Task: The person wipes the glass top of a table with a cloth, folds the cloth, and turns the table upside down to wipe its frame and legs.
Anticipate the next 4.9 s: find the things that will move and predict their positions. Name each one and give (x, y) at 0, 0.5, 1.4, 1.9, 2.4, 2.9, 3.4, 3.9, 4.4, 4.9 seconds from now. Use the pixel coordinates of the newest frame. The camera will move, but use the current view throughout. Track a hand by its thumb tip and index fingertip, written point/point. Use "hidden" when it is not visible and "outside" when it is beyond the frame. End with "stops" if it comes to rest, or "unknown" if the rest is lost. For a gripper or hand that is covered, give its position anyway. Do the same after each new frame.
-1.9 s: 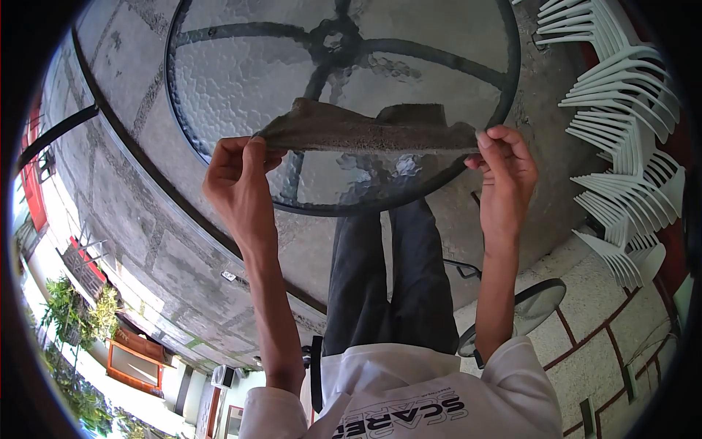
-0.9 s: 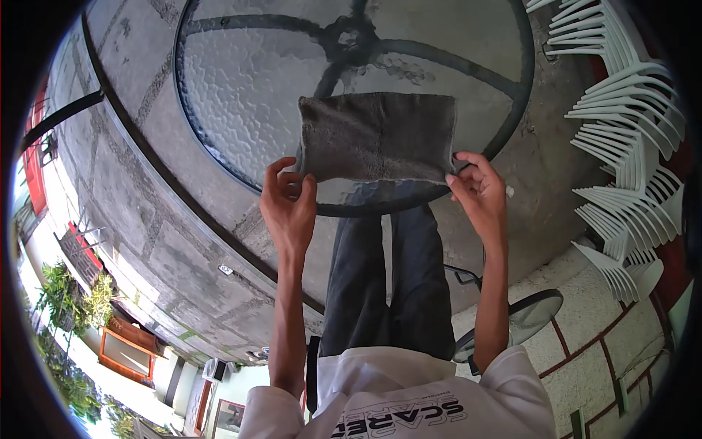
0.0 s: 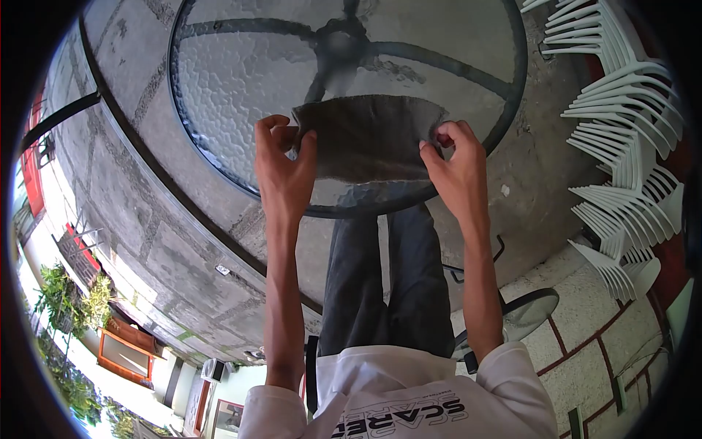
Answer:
gray cleaning cloth: (370, 137) (374, 140) (418, 145) (386, 160) (386, 153) (382, 156) (379, 159) (334, 276) outside outside
left hand: (309, 131)/(288, 116) (342, 151)/(311, 113) (377, 136)/(374, 124) (349, 191)/(346, 182) (361, 151)/(339, 137) (353, 176)/(362, 150) (361, 166)/(356, 149) (282, 332)/(261, 316) outside outside
right hand: (425, 141)/(437, 130) (416, 135)/(415, 126) (458, 166)/(462, 148) (418, 195)/(420, 182) (416, 152)/(421, 124) (417, 173)/(404, 153) (409, 167)/(399, 143) (324, 311)/(346, 303) outside outside

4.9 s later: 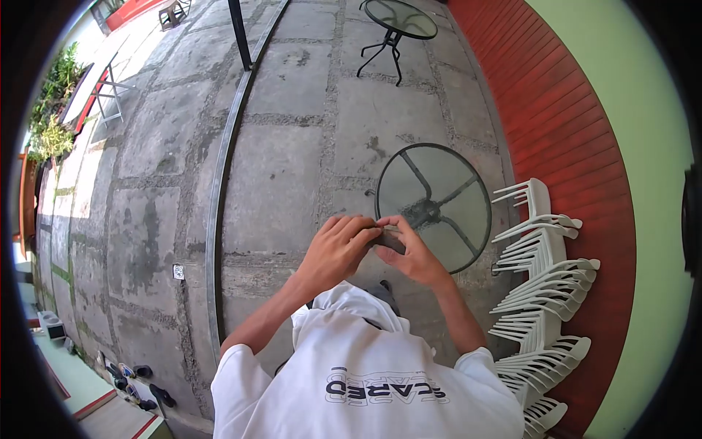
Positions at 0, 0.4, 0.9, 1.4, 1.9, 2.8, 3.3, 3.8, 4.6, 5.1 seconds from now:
gray cleaning cloth: (388, 238) (393, 235) (385, 233) (398, 239) (412, 263) (388, 246) (392, 228) (413, 338) hidden hidden
left hand: (365, 250)/(377, 231) (372, 232)/(389, 217) (374, 245)/(387, 226) (365, 242)/(391, 226) (379, 262)/(406, 267) (393, 241)/(394, 227) (383, 217)/(399, 203) (351, 376)/(358, 396) (430, 328)/(420, 294) (346, 235)/(337, 223)
right hand: (379, 246)/(379, 224) (393, 246)/(391, 229) (386, 238)/(386, 225) (370, 253)/(381, 254) (397, 258)/(394, 280) (391, 262)/(399, 267) (380, 264)/(384, 267) (381, 349)/(376, 332) (380, 326)/(380, 313) (325, 257)/(346, 262)

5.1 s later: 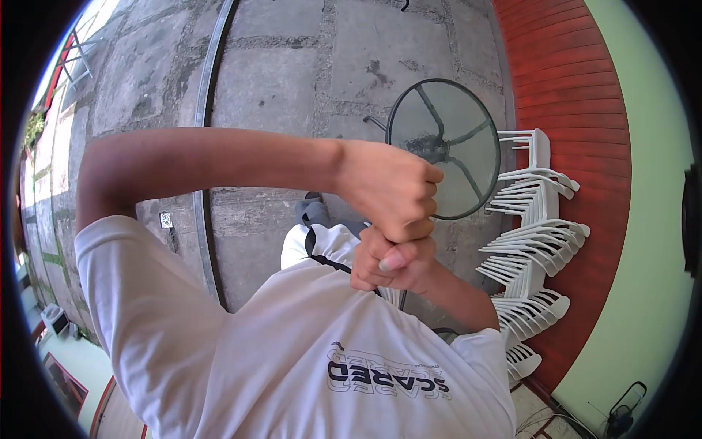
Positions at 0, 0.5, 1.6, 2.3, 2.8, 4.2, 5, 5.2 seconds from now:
gray cleaning cloth: hidden hidden hidden (371, 114) (356, 119) (437, 213) (499, 235) (517, 245)
left hand: (403, 221)/(396, 209) (365, 156)/(364, 148) (360, 110)/(359, 106) (358, 115)/(355, 117) (341, 124)/(342, 122) (431, 216)/(433, 200) (503, 227)/(496, 222) (527, 246)/(523, 228)
right hand: (394, 264)/(405, 258) (350, 180)/(379, 183) (355, 127)/(362, 130) (371, 124)/(373, 125) (362, 125)/(367, 123) (462, 209)/(455, 219) (504, 239)/(503, 235) (519, 247)/(517, 244)

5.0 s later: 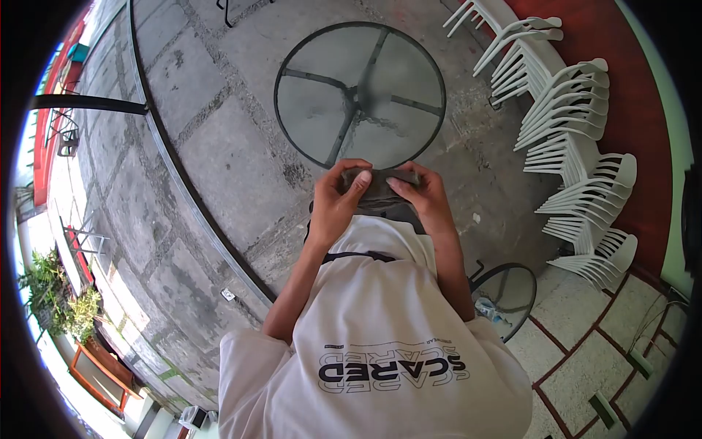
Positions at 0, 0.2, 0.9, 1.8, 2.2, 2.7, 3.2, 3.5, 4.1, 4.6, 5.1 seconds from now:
gray cleaning cloth: (380, 183) (419, 178) (460, 205) (468, 177) (471, 109) (447, 88) (437, 88) (387, 95) (238, 174) (207, 204) (203, 211)
round glass-top table: (360, 98) (360, 98) (360, 98) (360, 98) (358, 95) (368, 110) (357, 111) (315, 123) (239, 172) (218, 182) (216, 191)
left hand: (369, 174)/(367, 169) (420, 177)/(407, 150) (456, 204)/(449, 174) (334, 154)/(317, 142) (289, 125)/(283, 132) (277, 119)/(286, 129) (264, 126)/(274, 138) (231, 156)/(242, 166) (223, 195)/(232, 195) (219, 195)/(227, 195) (216, 198)/(224, 198)
right hand: (390, 184)/(392, 176) (437, 174)/(435, 169) (483, 212)/(448, 181) (482, 178)/(468, 168) (483, 105)/(473, 103) (453, 80)/(450, 87) (444, 78)/(444, 88) (391, 84)/(395, 94) (231, 177)/(237, 176) (204, 209)/(205, 200) (206, 210)/(202, 211)

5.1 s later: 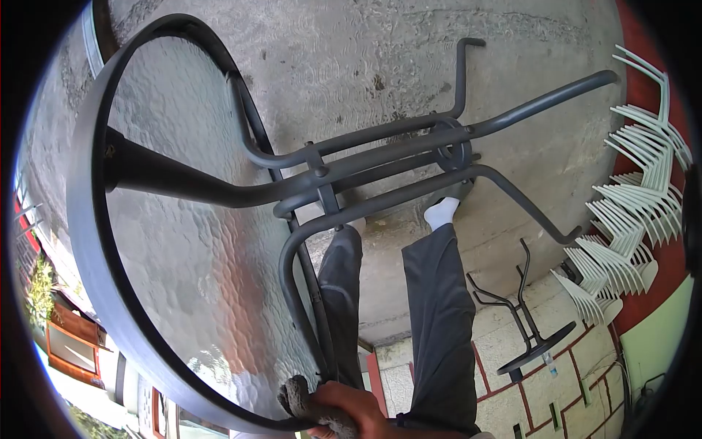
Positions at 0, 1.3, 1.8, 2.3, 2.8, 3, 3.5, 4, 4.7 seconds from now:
gray cleaning cloth: (315, 407) (314, 370) (541, 325) (576, 337) (536, 366) (547, 391) (568, 400) (553, 406) (522, 407)
round glass-top table: (252, 214) (270, 194) (589, 377) stops
left hand: (218, 175)/(235, 169) (199, 206)/(211, 197) (330, 350)/(332, 348) (586, 322)/(578, 316) (544, 355)/(546, 348) (559, 387)/(555, 378) (562, 409)/(564, 408) (560, 404)/(561, 399) (547, 372)/(557, 368)
right hand: (321, 401)/(309, 409) (307, 390)/(299, 362) (539, 344)/(544, 309) (575, 355)/(583, 324) (535, 371)/(535, 361) (546, 399)/(549, 386) (559, 408)/(562, 393) (548, 411)/(556, 401) (517, 413)/(522, 405)

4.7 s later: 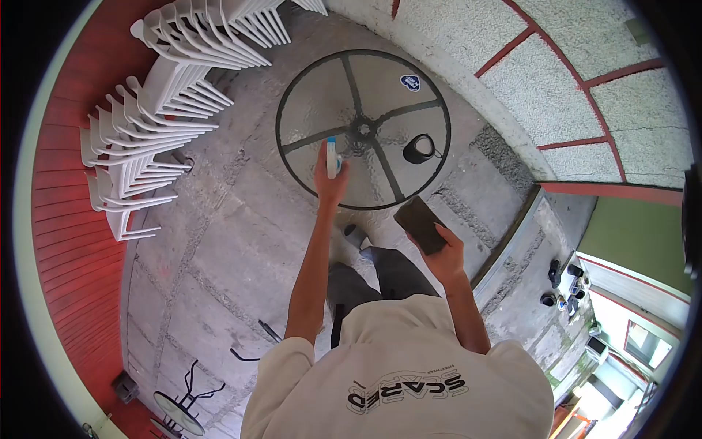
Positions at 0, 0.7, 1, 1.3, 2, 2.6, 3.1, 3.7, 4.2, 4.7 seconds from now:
gray cleaning cloth: (420, 225) (303, 249) (265, 306) (265, 315) (273, 302) (444, 203) (391, 223) (271, 320) (290, 337) (266, 333)
round glass-top table: (263, 337) (263, 337) (263, 337) (263, 337) (263, 337) (263, 337) (263, 337) (263, 337) (263, 337) (322, 384)
spray bottle with blue nozzle: (332, 159) (289, 299) (270, 335) (269, 342) (272, 323) (329, 198) (347, 176) stops
left hand: (347, 163)/(325, 139) (288, 307)/(285, 287) (272, 343)/(263, 331) (267, 353)/(259, 342) (269, 332)/(263, 320) (337, 204)/(326, 185) (337, 214)/(316, 197) (345, 381)/(349, 377) (354, 407)/(354, 405) (319, 413)/(328, 414)
right hand: (439, 225)/(422, 212) (323, 229)/(295, 234) (273, 290)/(258, 301) (271, 299)/(257, 310) (280, 288)/(265, 295) (463, 207)/(448, 192) (408, 226)/(390, 208) (263, 316)/(268, 319) (288, 339)/(288, 335) (274, 333)/(261, 334)

